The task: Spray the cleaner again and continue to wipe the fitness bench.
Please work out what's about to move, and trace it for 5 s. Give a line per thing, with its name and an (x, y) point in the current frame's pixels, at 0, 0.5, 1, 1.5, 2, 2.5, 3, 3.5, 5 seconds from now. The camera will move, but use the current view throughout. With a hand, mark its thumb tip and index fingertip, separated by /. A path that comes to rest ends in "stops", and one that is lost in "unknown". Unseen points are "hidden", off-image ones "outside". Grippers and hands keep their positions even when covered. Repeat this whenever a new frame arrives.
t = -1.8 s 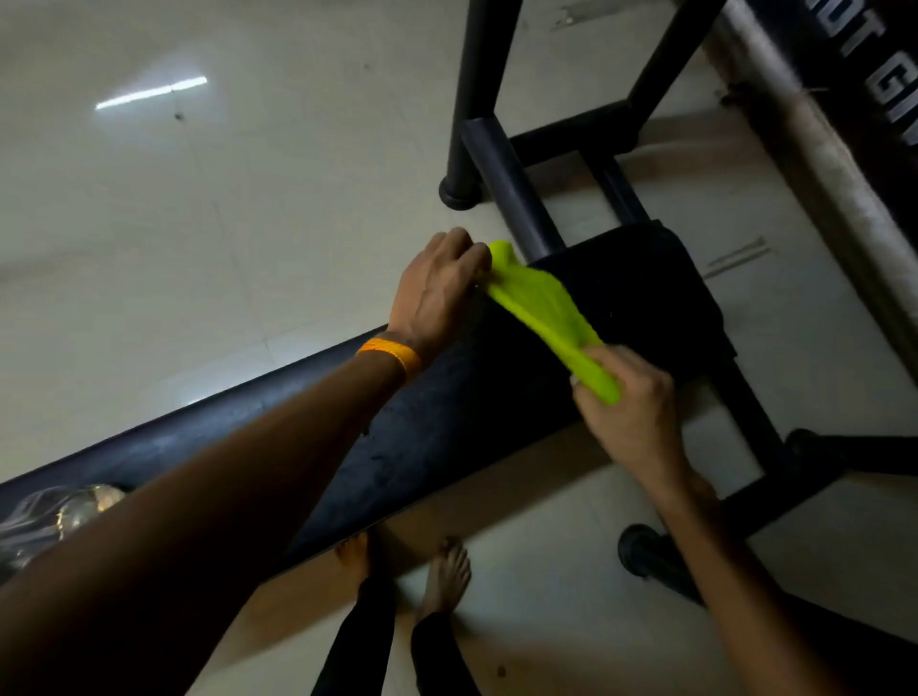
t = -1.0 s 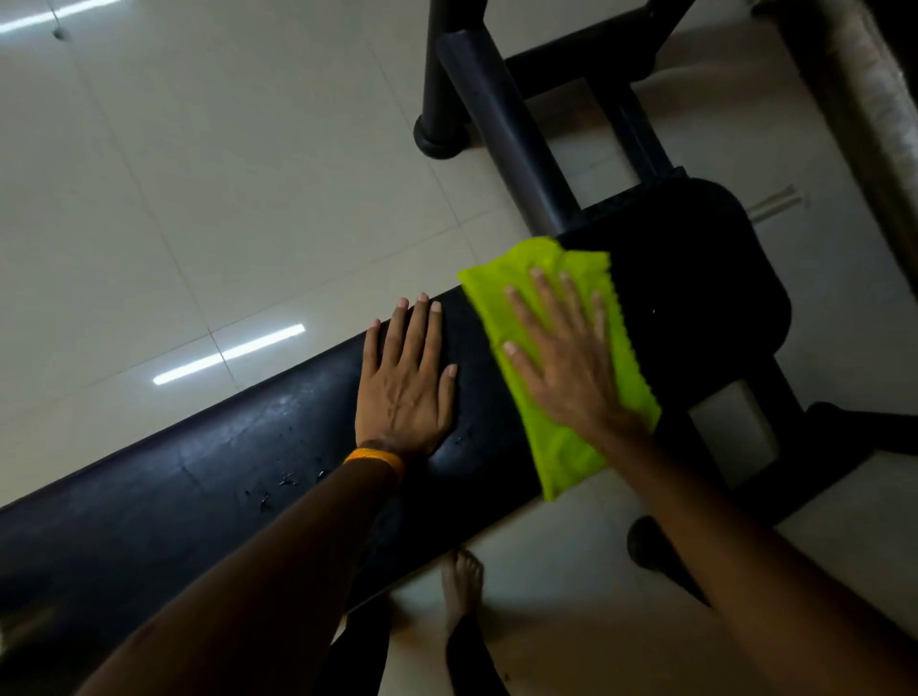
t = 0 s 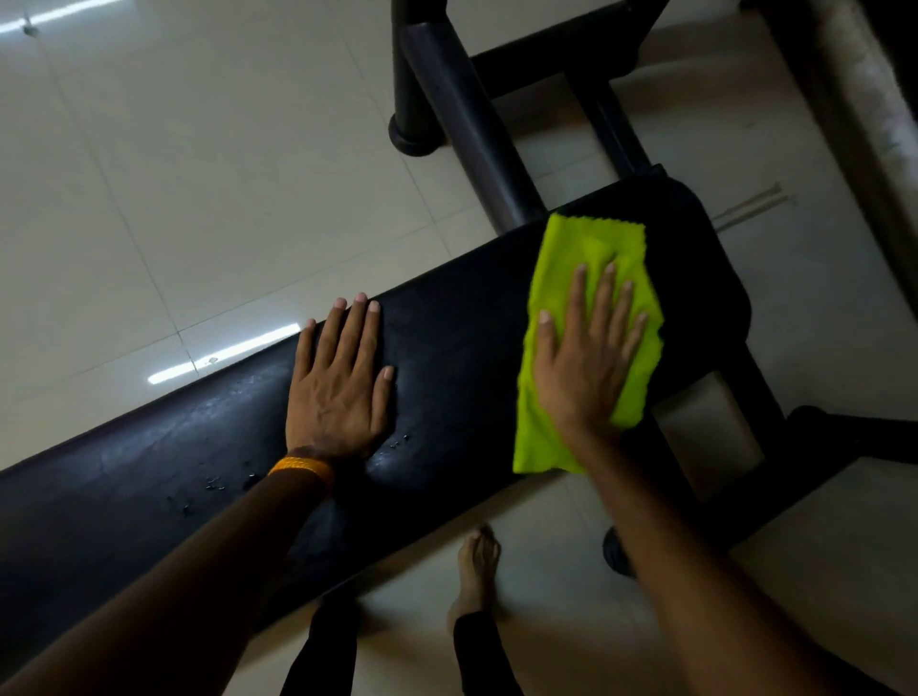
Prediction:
neon green cleaning rag: (588, 342) (621, 355) (627, 338) (593, 299) (658, 308) (671, 315) (627, 283) (591, 300) (562, 339)
left hand: (386, 365)/(367, 307) (517, 345)/(508, 283) (515, 349)/(509, 282) (512, 350)/(506, 283) (512, 350)/(506, 283) (513, 349)/(506, 282) (514, 347)/(507, 281) (515, 345)/(506, 281) (429, 408)/(379, 349)
right hand: (552, 312)/(592, 274) (602, 340)/(650, 315) (582, 335)/(617, 292) (545, 268)/(560, 214) (634, 283)/(660, 237) (693, 284)/(722, 258) (588, 236)/(611, 195) (545, 284)/(564, 237) (517, 325)/(527, 265)

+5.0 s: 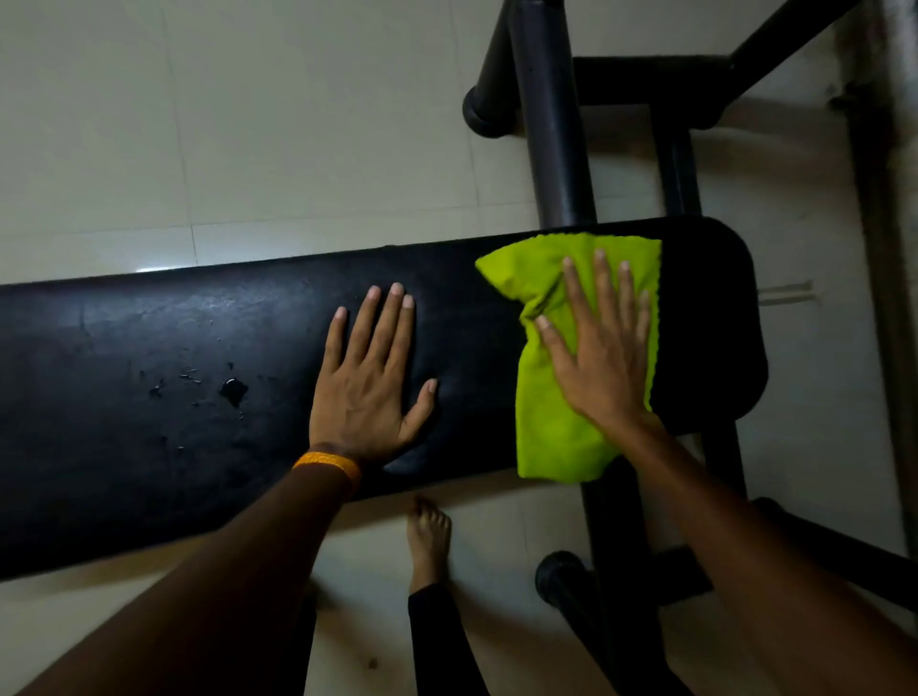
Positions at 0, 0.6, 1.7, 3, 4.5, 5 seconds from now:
neon green cleaning rag: (581, 349) (529, 362) (371, 344) (330, 344) (172, 407) (321, 377)
left hand: (430, 372)/(400, 298) (430, 371)/(399, 298) (157, 383)/(93, 318) (156, 384)/(90, 318) (68, 448)/outside (64, 449)/outside
right hand: (542, 320)/(571, 265) (484, 351)/(512, 305) (310, 298)/(317, 245) (268, 307)/(294, 251) (99, 400)/(86, 334) (276, 344)/(274, 290)

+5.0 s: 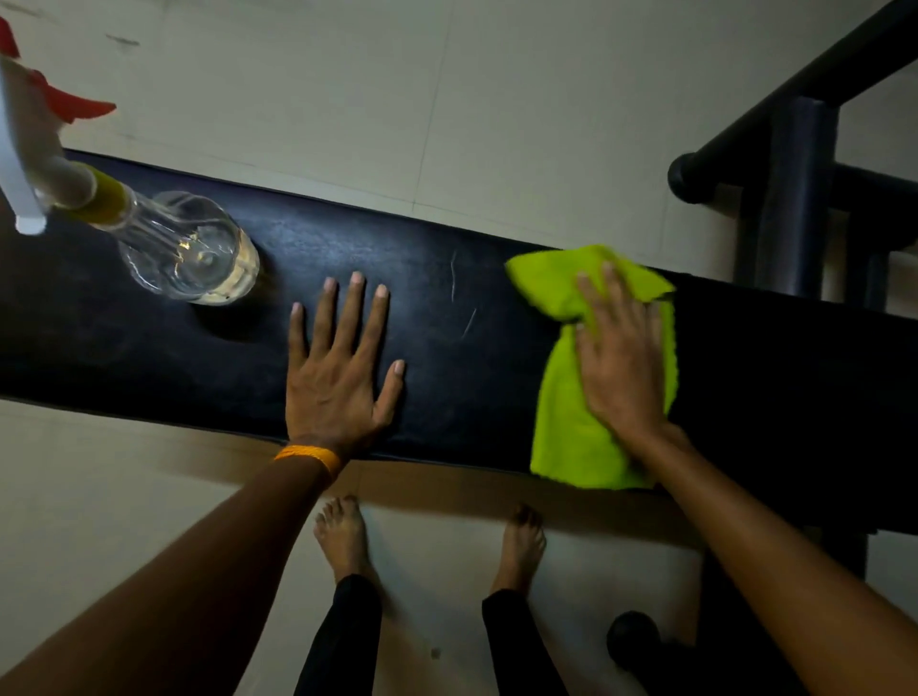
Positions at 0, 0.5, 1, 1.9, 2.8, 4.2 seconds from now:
neon green cleaning rag: (602, 366) (549, 324) (563, 318) (584, 376) (412, 322) (382, 313)
left hand: (397, 357)/(373, 288) (395, 357)/(372, 289) (396, 357)/(372, 288) (398, 355)/(373, 288) (317, 400)/(299, 330) (127, 374)/(159, 318)
right hand: (576, 327)/(583, 281) (545, 260)/(547, 227) (517, 330)/(533, 273) (521, 395)/(542, 365) (357, 322)/(371, 268) (327, 324)/(352, 277)

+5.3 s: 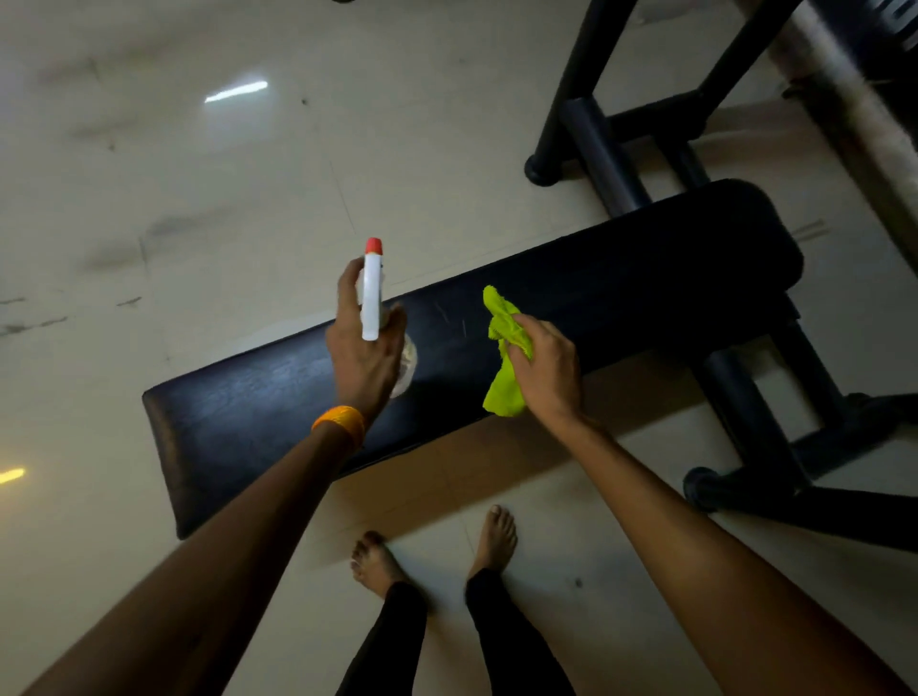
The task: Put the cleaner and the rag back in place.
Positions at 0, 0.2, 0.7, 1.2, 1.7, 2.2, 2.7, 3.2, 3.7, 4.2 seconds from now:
neon green cleaning rag: (508, 353) (603, 337) outside outside hidden hidden hidden outside outside outside
clear spray bottle with white and red trigger head: (382, 333) (473, 296) outside hidden hidden hidden hidden outside outside outside
left hand: (398, 312)/(372, 269) (507, 260)/(476, 194) unknown
right hand: (511, 348)/(515, 317) (611, 328)/(619, 291) outside outside unknown

